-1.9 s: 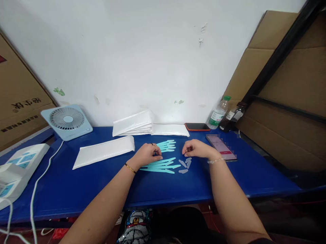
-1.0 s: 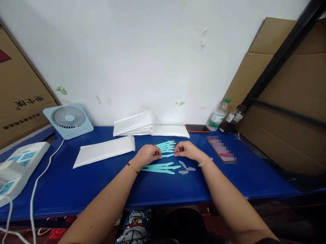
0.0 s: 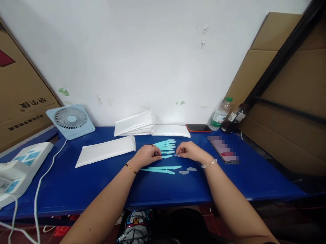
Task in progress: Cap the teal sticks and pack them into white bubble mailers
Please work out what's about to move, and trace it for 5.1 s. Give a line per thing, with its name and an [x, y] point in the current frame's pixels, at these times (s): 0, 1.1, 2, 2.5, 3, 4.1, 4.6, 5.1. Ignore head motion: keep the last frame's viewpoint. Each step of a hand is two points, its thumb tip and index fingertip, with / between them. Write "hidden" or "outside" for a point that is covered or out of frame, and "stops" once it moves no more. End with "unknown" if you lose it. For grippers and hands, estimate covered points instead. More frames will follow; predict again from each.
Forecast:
bunch of teal sticks: [165, 145] [165, 145] [165, 145] [165, 145] [165, 145] [177, 161] [171, 149] [164, 147]
teal stick: [158, 171] [158, 171] [158, 171] [164, 175] [166, 164] hidden hidden hidden
clear plastic cap: [184, 172] [184, 172] [184, 172] [179, 174] [176, 164] hidden hidden hidden
left hand: [161, 158]/[160, 158] [161, 161]/[160, 161] [161, 164]/[159, 161] [160, 174]/[160, 176] [163, 166]/[163, 166] [174, 165]/[176, 161] [142, 138]/[139, 125] [166, 126]/[169, 138]
right hand: [179, 156]/[177, 155] [182, 161]/[182, 159] [182, 163]/[182, 160] [182, 176]/[183, 176] [175, 166]/[176, 167] [177, 161]/[175, 155] [175, 156]/[177, 158] [175, 153]/[171, 140]

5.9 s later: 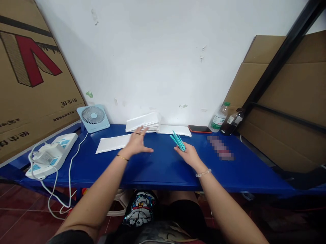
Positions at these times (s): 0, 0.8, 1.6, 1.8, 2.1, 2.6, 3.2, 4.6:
white bubble mailer: [117, 142] [144, 143] [165, 145] [164, 141] [162, 142] [164, 144] [171, 142] [175, 126]
bunch of teal sticks: [179, 142] [179, 138] [174, 128] [180, 121] [184, 116] hidden hidden hidden
left hand: [153, 152]/[148, 129] [150, 137]/[157, 137] [165, 140]/[173, 133] [163, 146]/[170, 133] [162, 147]/[169, 135] [166, 148]/[172, 137] [172, 149]/[171, 133] [143, 131]/[141, 130]
right hand: [176, 148]/[177, 150] [185, 142]/[185, 142] [181, 117]/[182, 121] [188, 114]/[190, 115] [185, 104]/[191, 105] unknown

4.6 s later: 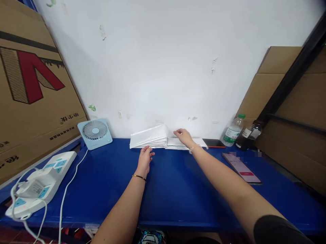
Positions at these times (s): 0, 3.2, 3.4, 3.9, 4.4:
white bubble mailer: hidden [174, 169] [173, 165] [177, 163] [171, 159]
left hand: [152, 148]/[149, 147] [128, 145]/[135, 141] [167, 162]/[163, 152] [172, 178]/[173, 152] [167, 165]/[174, 153]
right hand: [176, 132]/[176, 134] [231, 148]/[227, 140] [191, 161]/[192, 150] [191, 157]/[191, 151] [191, 155]/[191, 153]

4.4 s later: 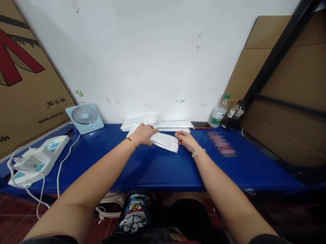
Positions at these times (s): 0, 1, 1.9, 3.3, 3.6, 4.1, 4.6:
white bubble mailer: [155, 138] [131, 125] [114, 142] stops
bunch of teal sticks: hidden [170, 146] [168, 150] [158, 153] stops
left hand: [152, 143]/[159, 133] [132, 131]/[139, 120] [151, 141]/[152, 141] [157, 147]/[155, 147] [156, 140]/[156, 141] [158, 147]/[156, 146] [159, 143]/[157, 140]
right hand: [175, 135]/[176, 133] [170, 152]/[168, 144] [177, 159]/[172, 147] [165, 146]/[165, 145] [169, 141]/[170, 142] [166, 147]/[169, 146] [171, 144]/[172, 142]

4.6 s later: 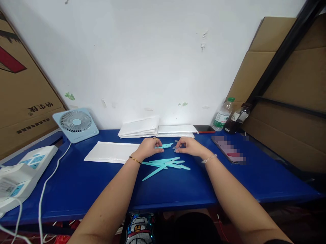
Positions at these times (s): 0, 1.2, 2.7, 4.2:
left hand: [163, 152]/[160, 147] [164, 160]/[162, 158] [164, 155]/[162, 153] [159, 162]/[157, 155]
right hand: [177, 152]/[177, 149] [178, 160]/[180, 158] [177, 165]/[178, 160] [183, 147]/[182, 147]

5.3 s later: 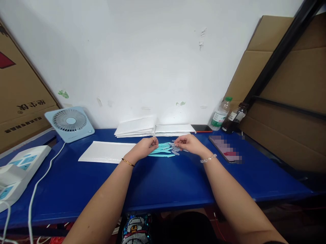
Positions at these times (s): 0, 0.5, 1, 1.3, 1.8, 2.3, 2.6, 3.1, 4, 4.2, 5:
teal stick: hidden [167, 155] [161, 166] stops
teal stick: hidden hidden hidden hidden [161, 144] [163, 145] [166, 156] [162, 163] stops
teal stick: hidden hidden hidden hidden hidden hidden hidden hidden [162, 148] [162, 148] [160, 160]
left hand: [158, 146]/[157, 148] [165, 157]/[162, 158] [160, 156]/[159, 156] [159, 153]/[158, 156] [156, 147]/[156, 149] [158, 149]/[158, 150] [162, 157]/[161, 160] [159, 152]/[158, 152] [158, 151]/[157, 152] [158, 150]/[156, 151] [158, 154]/[159, 152]
right hand: [175, 146]/[174, 145] [174, 154]/[173, 154] [176, 154]/[177, 154] [176, 150]/[177, 149] [176, 141]/[176, 138] [172, 144]/[173, 146] [175, 146]/[176, 148] [181, 152]/[179, 151] [174, 150]/[174, 150] [174, 147]/[173, 148] [177, 151]/[175, 151]

